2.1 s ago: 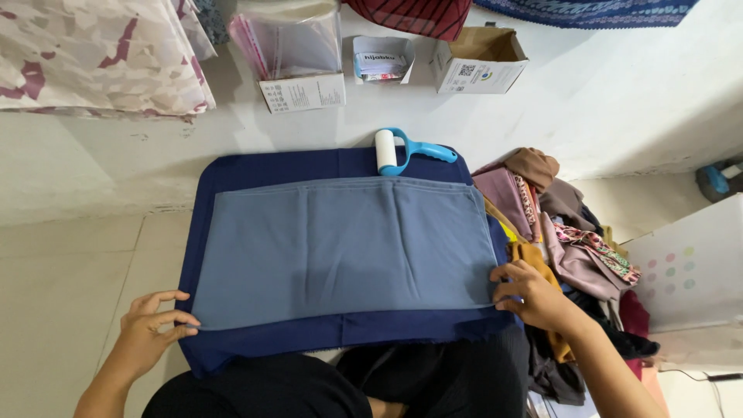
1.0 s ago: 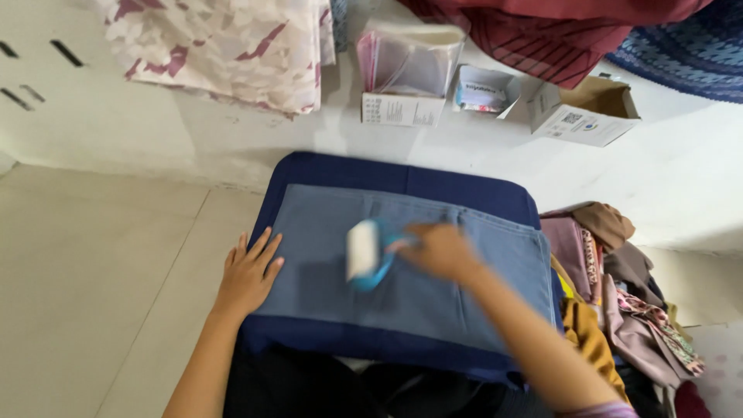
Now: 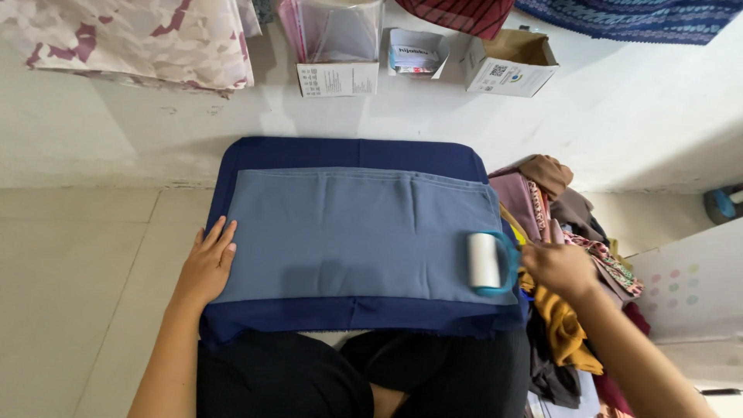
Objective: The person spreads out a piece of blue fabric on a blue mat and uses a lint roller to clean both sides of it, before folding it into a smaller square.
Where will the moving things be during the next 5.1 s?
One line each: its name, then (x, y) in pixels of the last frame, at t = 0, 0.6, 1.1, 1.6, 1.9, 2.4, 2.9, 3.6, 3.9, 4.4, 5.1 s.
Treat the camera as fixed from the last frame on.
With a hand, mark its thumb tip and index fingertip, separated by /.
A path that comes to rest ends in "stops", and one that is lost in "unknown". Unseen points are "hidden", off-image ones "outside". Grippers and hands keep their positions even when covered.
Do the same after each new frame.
blue lint roller with white roll: (490, 261) (281, 253) (497, 261) (286, 284) (370, 274) (316, 277) (460, 276) (322, 229) (289, 225) (491, 214) (297, 193)
left hand: (230, 247)/(234, 223) (227, 246)/(232, 222) (229, 247)/(234, 224) (250, 249)/(246, 222) (263, 259)/(258, 234) (263, 259)/(256, 233) (263, 262)/(258, 235) (257, 221)/(250, 204) (251, 218)/(249, 206) (260, 222)/(252, 203) (258, 194)/(254, 182)
right hand: (519, 260)/(530, 256) (313, 238)/(322, 245) (534, 261)/(545, 262) (305, 263)/(328, 267) (404, 262)/(415, 269) (353, 261)/(361, 270) (495, 267)/(508, 275) (345, 213)/(363, 218) (313, 206)/(329, 214) (521, 209)/(532, 219) (320, 176)/(334, 186)

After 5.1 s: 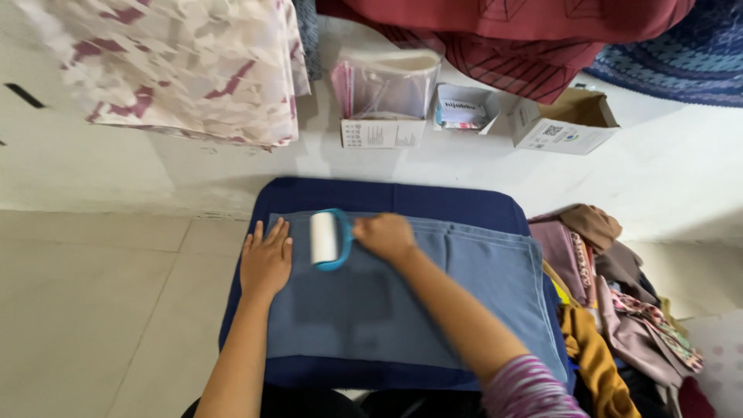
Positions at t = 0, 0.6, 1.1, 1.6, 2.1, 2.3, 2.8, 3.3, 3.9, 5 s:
blue lint roller with white roll: (329, 239) (538, 237) (470, 266) (505, 189) (453, 194) stops
grey-blue fabric: (401, 290) (401, 290) (401, 290) (401, 290) (401, 290) (401, 290) (401, 290) (403, 288) (409, 282) (403, 275)
left hand: (290, 239)/(287, 225) (295, 238)/(287, 223) (298, 239)/(288, 222) (296, 241)/(287, 224) (297, 239)/(288, 223) (282, 233)/(285, 218) (247, 350)/(253, 336) (246, 322)/(254, 315) (238, 293)/(237, 303) (271, 237)/(265, 242)
right hand: (354, 223)/(366, 234) (577, 234)/(572, 225) (501, 262)/(511, 270) (525, 207)/(529, 207) (477, 198)/(481, 186) (495, 217)/(506, 196) (533, 381)/(527, 351) (534, 380)/(538, 358) (579, 365)/(570, 357) (530, 255)/(540, 259)

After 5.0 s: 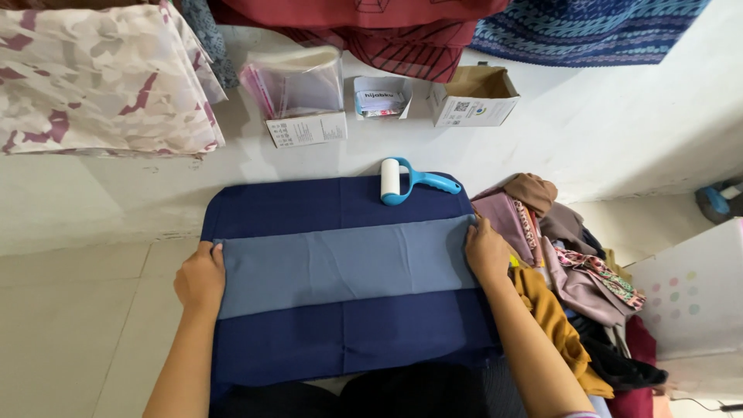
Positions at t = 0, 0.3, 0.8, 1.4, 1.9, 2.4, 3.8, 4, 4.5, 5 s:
blue lint roller with white roll: (396, 180) (396, 180) (396, 180) (388, 181) (259, 287) (448, 259) (343, 281) (293, 289) (448, 272) (482, 246)
left hand: (216, 247)/(211, 253) (300, 246)/(296, 230) (256, 273)/(247, 248) (239, 267)/(233, 247) (234, 274)/(237, 255) (235, 274)/(234, 252) (270, 283)/(268, 260) (268, 282)/(267, 259) (272, 285)/(270, 260) (270, 282)/(264, 256)
right hand: (469, 227)/(479, 230) (392, 239)/(392, 228) (421, 250)/(424, 225) (406, 187)/(411, 176) (270, 268)/(293, 269) (472, 250)/(485, 254) (372, 268)/(383, 276) (316, 270)/(333, 277) (477, 261)/(485, 265) (517, 239)/(529, 250)

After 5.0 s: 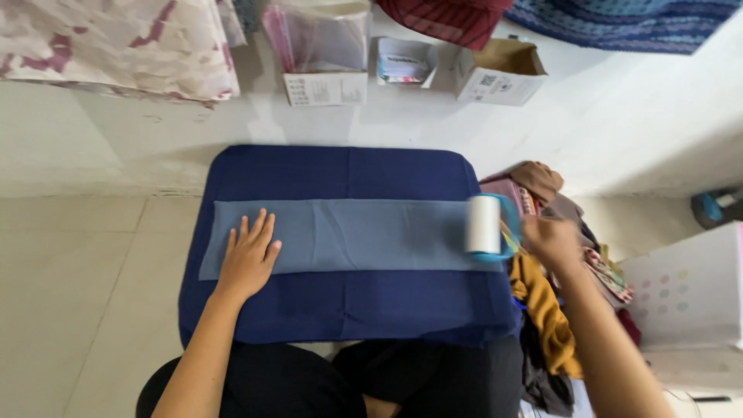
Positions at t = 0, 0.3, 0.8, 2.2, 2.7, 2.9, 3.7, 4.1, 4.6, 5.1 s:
blue lint roller with white roll: (490, 226) (312, 226) (388, 211) (392, 157) (392, 157) (392, 157) (392, 157) (392, 157) (320, 167) (314, 228)
left hand: (278, 242)/(272, 217) (251, 225)/(248, 205) (249, 228)/(247, 206) (247, 225)/(237, 199) (211, 269)/(221, 258) (209, 262)/(218, 249) (220, 217)/(216, 217) (230, 217)/(218, 195) (232, 229)/(230, 210) (229, 233)/(229, 213)
right hand: (526, 222)/(535, 234) (332, 212)/(350, 219) (410, 199)/(422, 209) (431, 180)/(434, 166) (492, 268)/(482, 258) (488, 260)/(486, 252) (478, 213)/(483, 213) (451, 184)/(469, 162) (343, 164)/(356, 171) (335, 208)/(351, 222)

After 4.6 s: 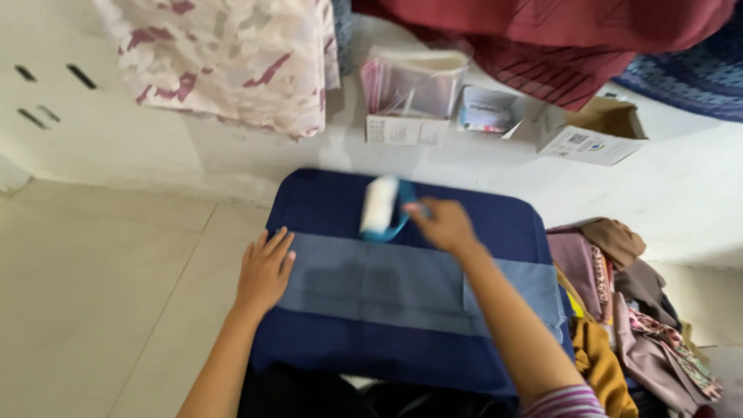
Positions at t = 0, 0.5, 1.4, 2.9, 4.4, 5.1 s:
blue lint roller with white roll: (384, 208) (369, 265) (406, 292) (480, 312) (499, 272) (476, 209)
left hand: (293, 255)/(293, 236) (289, 258)/(292, 237) (316, 253)/(322, 234) (336, 269)/(332, 244) (296, 261)/(294, 241) (294, 263)/(291, 243)
right hand: (408, 209)/(418, 215) (392, 249)/(405, 265) (434, 276)/(445, 284) (511, 301)/(528, 313) (533, 263)/(542, 279) (498, 209)/(498, 221)

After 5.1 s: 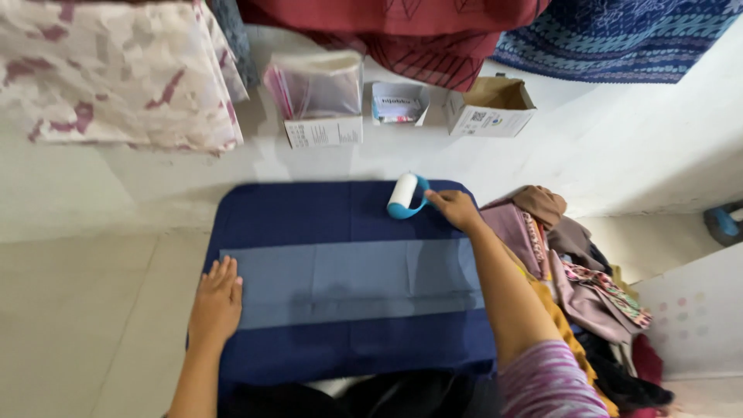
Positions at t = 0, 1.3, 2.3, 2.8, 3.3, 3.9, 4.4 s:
blue lint roller with white roll: (407, 195) (408, 192) (408, 192) (404, 194) (348, 253) (413, 253) (358, 293)
grey-blue fabric: (351, 281) (349, 282) (309, 284) stops
left hand: (239, 278)/(234, 259) (383, 230)/(408, 251) (331, 273)/(313, 249) (357, 275)/(352, 250) (328, 269)/(326, 247) stops
right hand: (427, 191)/(431, 202) (455, 239)/(464, 222) (353, 290)/(364, 252) (424, 200)/(437, 187) (365, 232)/(386, 251) (430, 232)/(450, 256) (374, 268)/(398, 287)

